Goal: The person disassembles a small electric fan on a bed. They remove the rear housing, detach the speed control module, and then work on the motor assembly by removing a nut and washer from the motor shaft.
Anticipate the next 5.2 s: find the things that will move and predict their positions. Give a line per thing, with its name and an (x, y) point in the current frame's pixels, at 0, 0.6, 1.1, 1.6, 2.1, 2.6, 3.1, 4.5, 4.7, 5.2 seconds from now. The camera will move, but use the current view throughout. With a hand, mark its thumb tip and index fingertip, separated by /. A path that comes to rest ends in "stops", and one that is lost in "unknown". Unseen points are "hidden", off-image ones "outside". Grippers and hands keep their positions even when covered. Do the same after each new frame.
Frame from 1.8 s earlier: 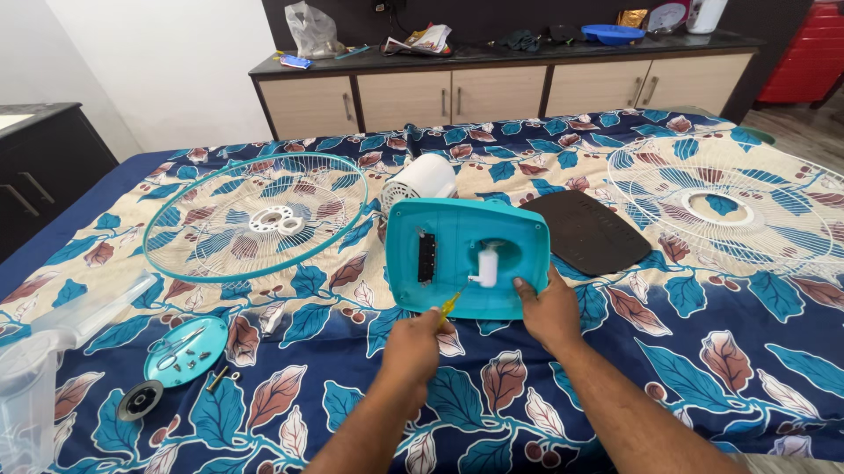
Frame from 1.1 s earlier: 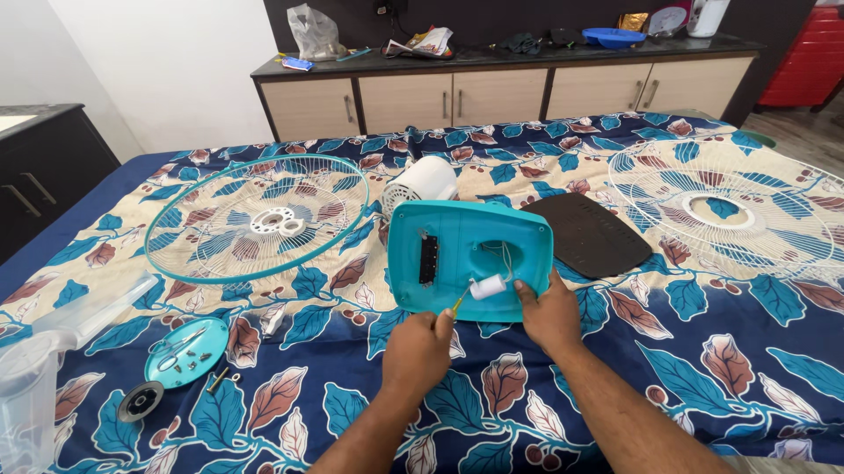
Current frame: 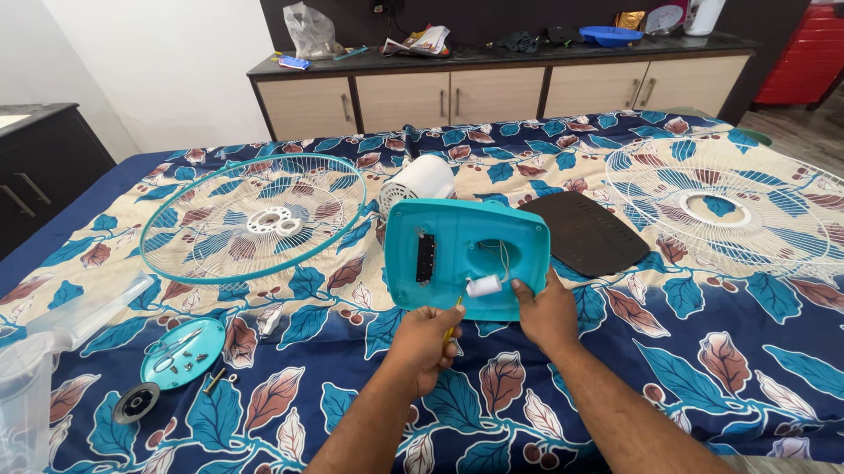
small yellow screwdriver: (455, 311) (456, 309) (458, 306) (459, 307) (460, 315) (467, 328) (463, 326) (454, 283) (459, 285) (472, 279)
left hand: (460, 305)/(451, 318) (462, 306)/(457, 316) (469, 311)/(459, 314) (467, 308)/(456, 312) (449, 305)/(460, 304) (464, 303)/(476, 312) (463, 299)/(466, 310) (472, 289)/(464, 279) stops

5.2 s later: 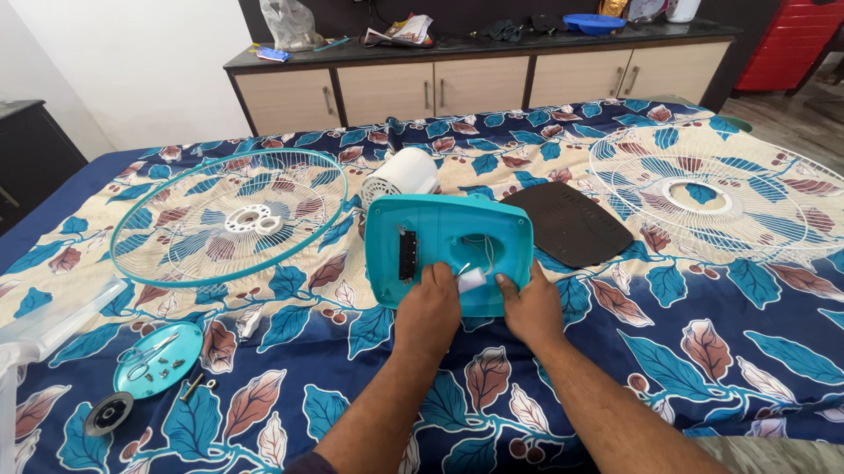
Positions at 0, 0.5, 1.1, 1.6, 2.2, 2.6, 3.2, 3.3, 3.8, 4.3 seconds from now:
small yellow screwdriver: (456, 275) (446, 269) (419, 287) (439, 307) (442, 307) (436, 313) (383, 306) (333, 326) (225, 358) (223, 360)
white cylindrical capacitor with wires: (471, 279) (472, 282) (456, 294) (454, 304) (456, 300) (456, 300) (460, 308) (460, 308) (448, 308) (447, 309)
left hand: (455, 279)/(443, 280) (448, 275)/(441, 285) (431, 284)/(441, 304) (450, 304)/(440, 314) (450, 306)/(443, 313) (452, 307)/(445, 310) (395, 322)/(386, 325) (347, 323)/(338, 324) (231, 358)/(224, 349) (232, 358)/(224, 355)
right hand: (497, 276)/(510, 260) (497, 277)/(511, 262) (492, 276)/(527, 251) (457, 317)/(453, 294) (457, 309)/(459, 292) (458, 309)/(459, 292) (466, 318)/(465, 303) (466, 318)/(465, 305) (456, 322)/(460, 315) (303, 414)/(292, 384)

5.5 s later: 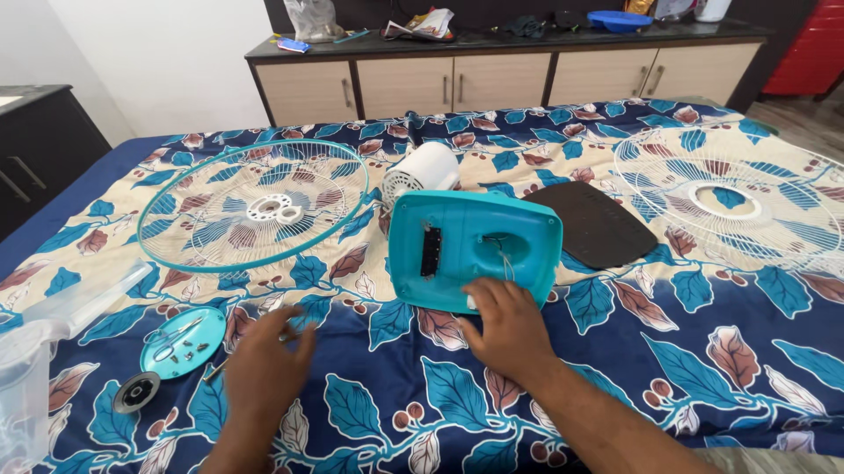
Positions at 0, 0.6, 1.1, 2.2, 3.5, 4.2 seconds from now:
teal plastic fan base: (475, 253) (475, 253) (475, 253) (491, 273) (483, 258) (485, 260)
small yellow screwdriver: hidden (396, 316) hidden (405, 308) (474, 299) (459, 303)
white cylindrical capacitor with wires: (473, 300) (485, 298) (497, 306) (537, 296) (474, 355) (453, 364)
left hand: (311, 327)/(297, 310) (404, 326)/(398, 294) (396, 308)/(363, 268) (419, 315)/(407, 282) (494, 313)/(489, 296) (479, 315)/(488, 316)
right hand: (461, 325)/(466, 291) (487, 309)/(479, 286) (531, 292)/(550, 277) (517, 293)/(537, 282) (501, 303)/(509, 277) (493, 305)/(500, 277)

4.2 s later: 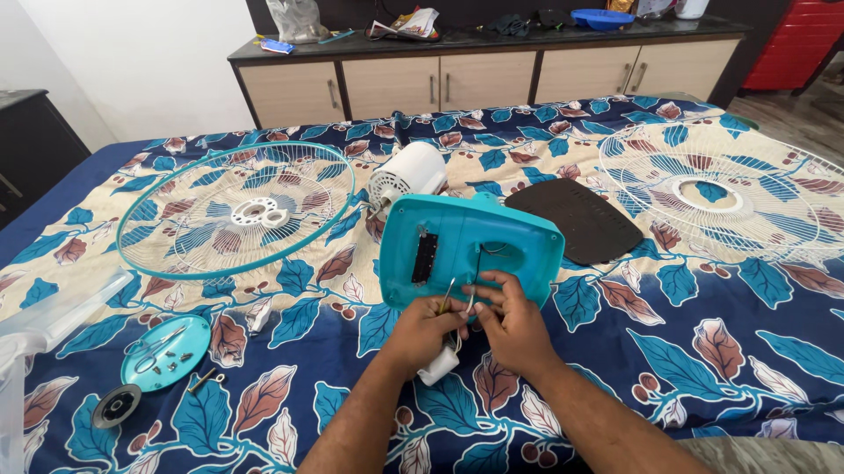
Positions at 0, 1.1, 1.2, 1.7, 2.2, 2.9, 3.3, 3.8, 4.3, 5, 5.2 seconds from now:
small yellow screwdriver: (443, 304) (429, 304) (427, 304) (424, 307) (414, 308) (292, 315) (432, 290) (446, 305) (444, 308) (236, 307) (183, 300)
white cylindrical capacitor with wires: (438, 366) (432, 367) (434, 366) (451, 369) (451, 370) (450, 370) (446, 369) (448, 379) (446, 386) (307, 336) (228, 358)
left hand: (463, 315)/(472, 316) (458, 309)/(454, 320) (460, 307)/(455, 317) (459, 310)/(459, 314) (452, 316)/(451, 321) (266, 251)/(277, 266) (457, 292)/(460, 300) (475, 306)/(477, 311) (476, 316)/(475, 327) (265, 283)/(262, 290) (225, 285)/(225, 292)
right hand: (477, 305)/(483, 276) (474, 300)/(480, 289) (470, 304)/(478, 298) (463, 316)/(470, 312) (461, 327)/(474, 309) (461, 312)/(484, 288) (464, 318)/(487, 285) (485, 291)/(481, 295) (490, 284)/(490, 285) (464, 307)/(474, 307) (463, 307)/(473, 308)

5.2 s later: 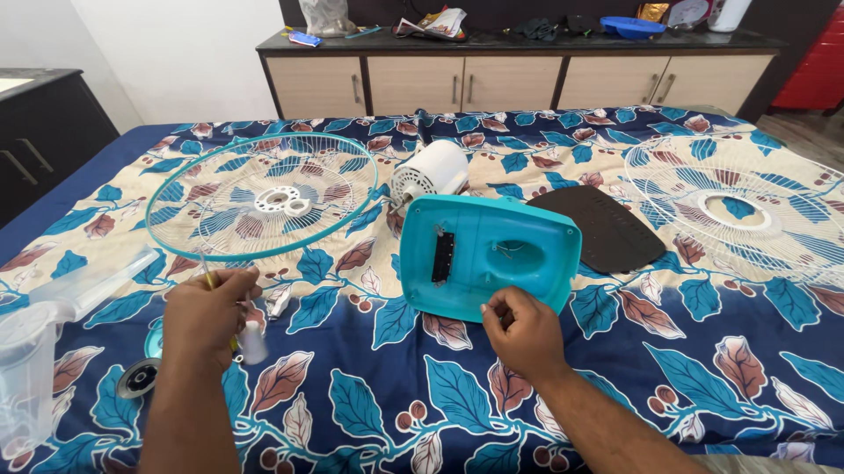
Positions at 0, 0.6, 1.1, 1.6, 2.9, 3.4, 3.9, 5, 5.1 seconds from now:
teal plastic fan base: (489, 259) (489, 259) (489, 259) (501, 268) (751, 256) (645, 215) (653, 228) (496, 276) (495, 273)
small yellow screwdriver: (212, 283) (285, 310) (292, 299) (400, 293) (409, 308) (408, 307) (408, 305) (422, 311) (424, 312)
white cylindrical capacitor with wires: (252, 342) (308, 314) (300, 304) (293, 308) stops
left hand: (252, 271)/(251, 278) (322, 323)/(294, 317) (326, 306)/(295, 285) (436, 306)/(413, 277) (439, 315)/(427, 301) (439, 315)/(426, 300) (438, 314)/(425, 299) (421, 302)/(403, 296) (444, 308)/(422, 294)
right hand: (483, 308)/(493, 310) (483, 310)/(492, 310) (486, 308)/(495, 309) (569, 280)/(574, 273) outside (659, 269)/(695, 260) (704, 279)/(729, 270) (561, 298)/(611, 268) (552, 296)/(609, 266)

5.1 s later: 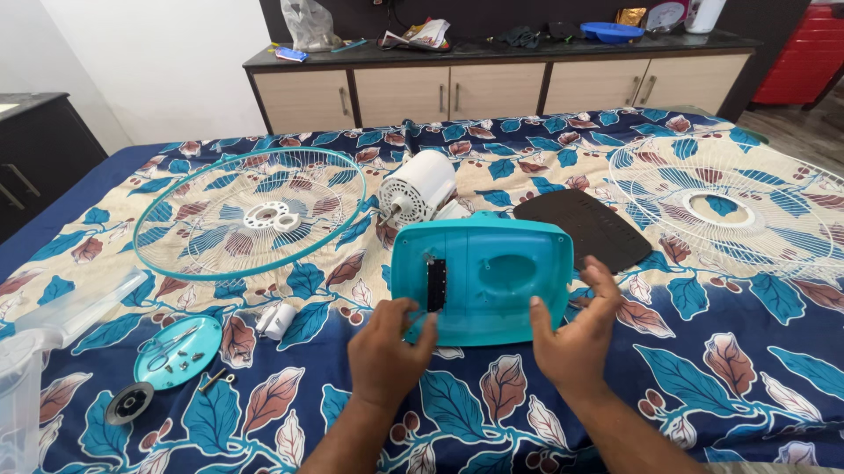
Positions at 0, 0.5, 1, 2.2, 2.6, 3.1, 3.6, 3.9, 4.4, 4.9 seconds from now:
teal plastic fan base: (481, 282) (479, 288) (474, 290) (473, 291) (479, 281) (493, 272) (570, 204) stops
small yellow screwdriver: (411, 323) (422, 304) (422, 312) (422, 311) (390, 314) (344, 304) stops
black push-button speed switch module: (435, 284) (430, 290) (426, 292) (428, 290) (409, 301) (360, 292) stops
left hand: (432, 318)/(410, 305) (439, 308)/(420, 295) (435, 311)/(416, 300) (434, 307)/(415, 288) (401, 312)/(396, 294) (359, 304)/(342, 296) (367, 306)/(352, 297) (369, 305)/(357, 302) stops
right hand: (538, 303)/(592, 271) (519, 309)/(551, 288) (512, 311)/(545, 288) (511, 315)/(543, 296) (517, 309)/(550, 290) (528, 304)/(561, 290) (594, 248)/(631, 234) (616, 233)/(651, 223) (573, 257)/(610, 253) (526, 300)/(539, 273)

